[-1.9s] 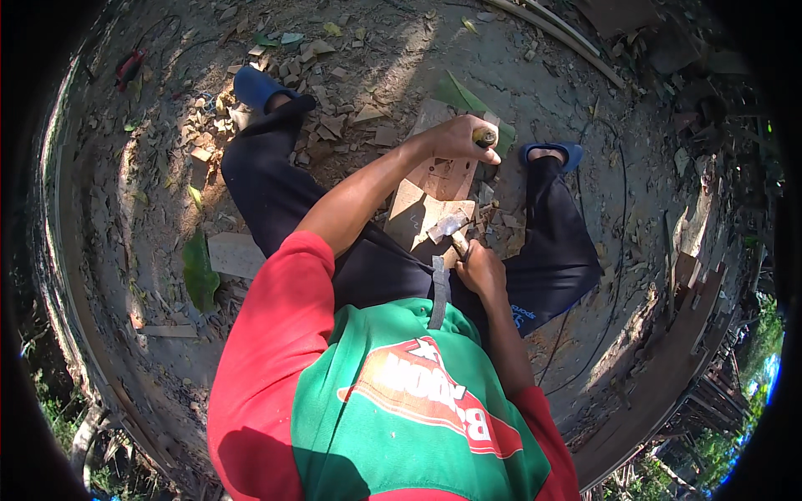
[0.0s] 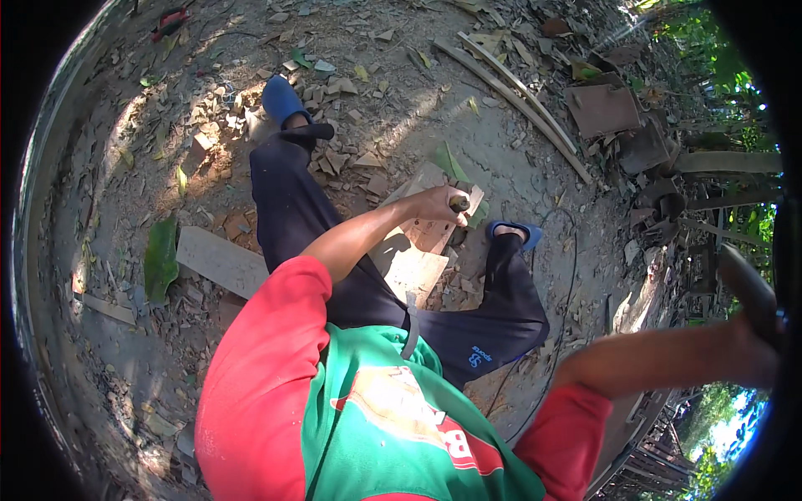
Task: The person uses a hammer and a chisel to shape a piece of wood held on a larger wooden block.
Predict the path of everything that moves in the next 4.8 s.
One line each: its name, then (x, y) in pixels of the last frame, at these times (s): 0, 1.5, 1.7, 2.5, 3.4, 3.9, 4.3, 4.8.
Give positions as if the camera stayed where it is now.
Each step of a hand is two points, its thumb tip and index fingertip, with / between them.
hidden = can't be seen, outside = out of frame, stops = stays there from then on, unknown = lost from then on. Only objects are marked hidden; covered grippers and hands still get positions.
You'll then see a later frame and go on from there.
short-handled steel sledge hammer: (759, 307) (421, 279) (480, 260) (738, 305) (419, 292) stops
wood chisel: (456, 204) (453, 207) (453, 210) (446, 209) (444, 175) (441, 186) (442, 196) (442, 199)
left hand: (462, 226)/(456, 215) (464, 226)/(455, 216) (464, 231)/(458, 219) (456, 231)/(459, 218) (466, 166)/(457, 166) (460, 191)/(453, 187) (458, 206)/(452, 200) (460, 210)/(454, 204)
right hand: (739, 268)/(729, 257) (424, 305)/(431, 299) (471, 293)/(472, 287) (774, 314)/(769, 315) (417, 315)/(428, 309) stops

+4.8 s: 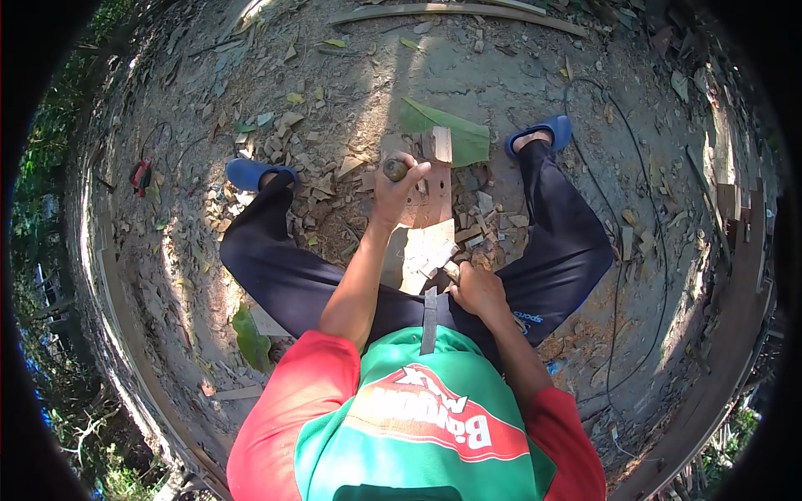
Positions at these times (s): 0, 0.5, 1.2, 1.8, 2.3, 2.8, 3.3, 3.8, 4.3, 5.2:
short-handled steel sledge hammer: (446, 263) (450, 255) (489, 137) (480, 197) (459, 257) (454, 263) (452, 263) (494, 192) (464, 185) (456, 291)
wood chisel: (399, 172) (411, 171) (434, 171) (444, 162) (428, 173) (420, 177) (420, 173) (425, 185) (443, 187) (409, 162)
left hand: (426, 169)/(415, 168) (439, 173)/(429, 171) (462, 183)/(448, 176) (472, 174)/(460, 165) (452, 178)/(441, 175) (446, 185)/(434, 182) (445, 177)/(432, 176) (450, 187)/(437, 185) (472, 198)/(467, 190) (438, 156)/(423, 157)
right hand: (452, 288)/(466, 277) (459, 280)/(469, 270) (488, 187)/(487, 173) (476, 233)/(482, 224) (466, 287)/(474, 271) (463, 291)/(473, 275) (462, 291)/(472, 274) (487, 240)/(498, 223) (468, 216)/(471, 203) (465, 309)/(476, 295)

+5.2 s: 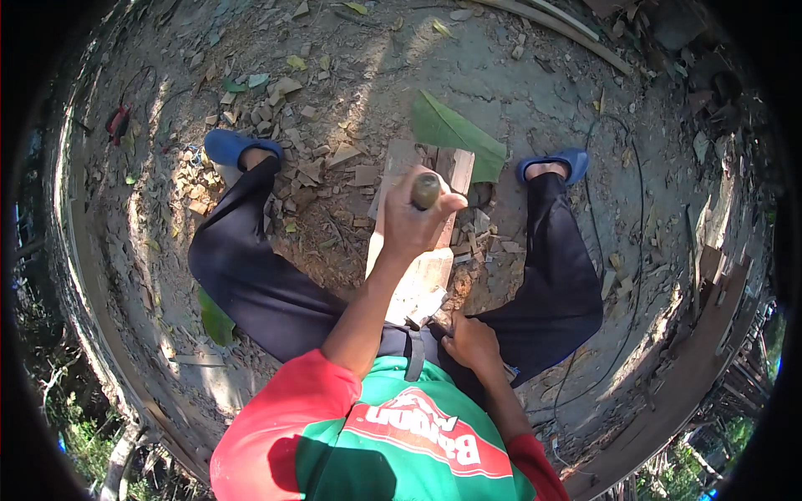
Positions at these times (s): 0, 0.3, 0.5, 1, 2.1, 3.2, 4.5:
short-handled steel sledge hammer: (439, 318) (434, 311) (435, 310) (484, 260) hidden (438, 283) (498, 157)
wood chisel: (425, 194) (409, 141) (432, 154) (437, 160) (452, 169) (431, 172) (440, 171)
left hand: (462, 199)/(441, 189) (434, 124)/(427, 132) (461, 158)/(449, 162) (466, 168)/(453, 173) (478, 179)/(465, 174) (459, 182)/(442, 180) (464, 184)/(453, 179)
right hand: (445, 339)/(458, 325) (446, 339)/(458, 325) (445, 338)/(458, 324) (484, 300)/(491, 279) unknown

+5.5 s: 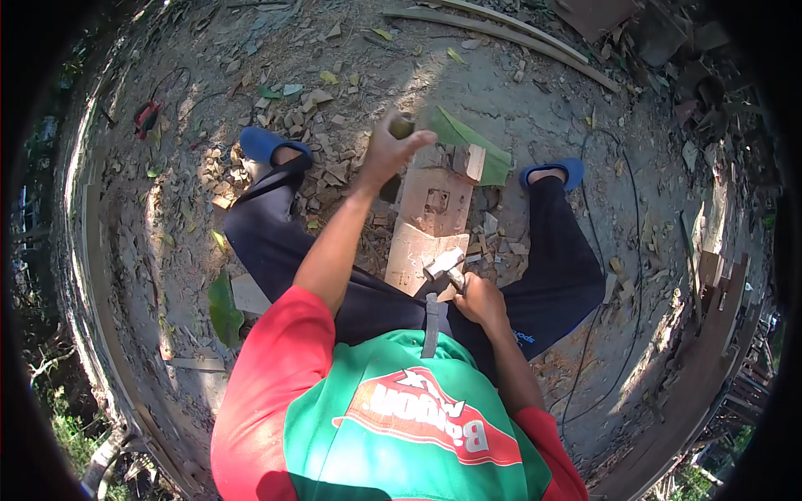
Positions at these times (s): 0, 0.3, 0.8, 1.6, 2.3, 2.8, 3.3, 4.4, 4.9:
short-handled steel sledge hammer: (451, 272) (449, 270) (450, 271) (722, 352) (567, 285) (550, 291) (521, 277) (481, 359) (484, 389)
wood chisel: (400, 133) (443, 137) (462, 155) (474, 207) (475, 210) (460, 174) (446, 241) (439, 237) (443, 232)
left hand: (434, 134)/(413, 138) (471, 143)/(449, 140) (491, 162)/(478, 163) (507, 224)/(501, 208) (503, 225)/(503, 212) (476, 190)/(462, 176) (450, 270)/(459, 263) (447, 253)/(458, 235) (442, 251)/(455, 236)
right hand: (457, 296)/(467, 286) (456, 297)/(466, 287) (457, 296)/(466, 288) (716, 333)/(721, 330) (546, 286)/(553, 290) (531, 298)/(536, 302) (507, 299)/(514, 298) (467, 346)/(477, 350) (464, 341)/(473, 339)

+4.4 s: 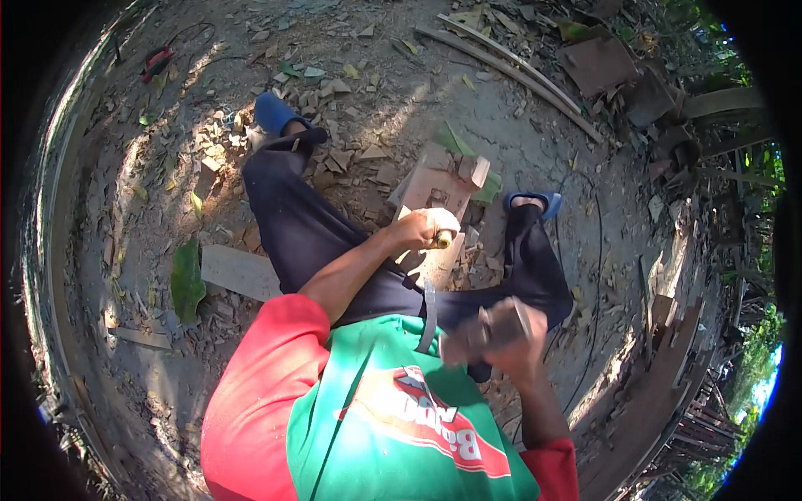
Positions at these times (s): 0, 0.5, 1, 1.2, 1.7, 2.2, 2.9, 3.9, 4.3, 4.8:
short-handled steel sledge hammer: (491, 332) (491, 364) (458, 280) (449, 293) (455, 292) (451, 257) (473, 296) (448, 305) (464, 295) (482, 17)
wood chisel: (441, 232) (440, 232) (441, 229) (440, 241) (441, 239) (447, 227) (437, 239) (422, 141) (418, 167) (409, 176)
left hand: (447, 248)/(458, 233) (437, 249)/(450, 238) (438, 258)/(453, 249) (441, 257)/(453, 253) (433, 262)/(451, 250) (446, 245)/(464, 234) (435, 257)/(450, 252) (444, 140)/(435, 141) (434, 157)/(426, 160) (421, 165)/(417, 171)
right hand: (477, 319)/(489, 323) (475, 315)/(486, 312) (465, 281)/(477, 276) (456, 297)/(468, 289) (462, 295)/(473, 282) (461, 265)/(469, 260) (481, 295)/(492, 291) (461, 318)/(473, 309) (474, 307)/(483, 300) (465, 47)/(483, 41)

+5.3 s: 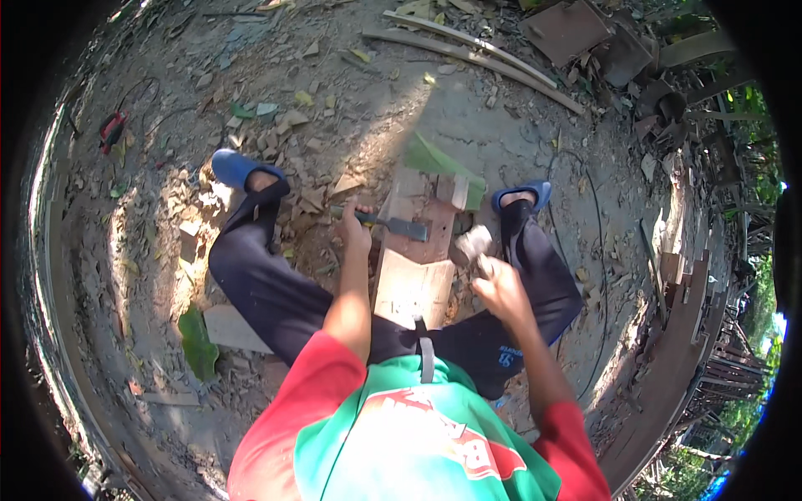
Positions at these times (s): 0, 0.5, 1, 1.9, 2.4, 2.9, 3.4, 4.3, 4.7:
short-handled steel sledge hammer: (477, 253) (427, 305) (469, 259) (469, 259) (469, 259) (482, 259) (566, 255) (571, 266) (532, 291)
wood chisel: (380, 222) (384, 195) (323, 215) (330, 208) (358, 201) (418, 205) (429, 218) (439, 225) (445, 231)
left hand: (357, 194)/(355, 200) (377, 160)/(370, 168) (314, 183)/(307, 189) (321, 178)/(314, 184) (357, 178)/(349, 180) (432, 208)/(424, 203) (450, 228)/(439, 223) (459, 241)/(446, 233) (461, 247)/(449, 238)
right hand: (477, 282)/(481, 269) (435, 322)/(449, 316) (356, 253)/(363, 240) (364, 244)/(374, 240) (461, 265)/(461, 276) (463, 264)/(461, 271) (533, 252)/(532, 257) (534, 270)/(540, 265) unknown

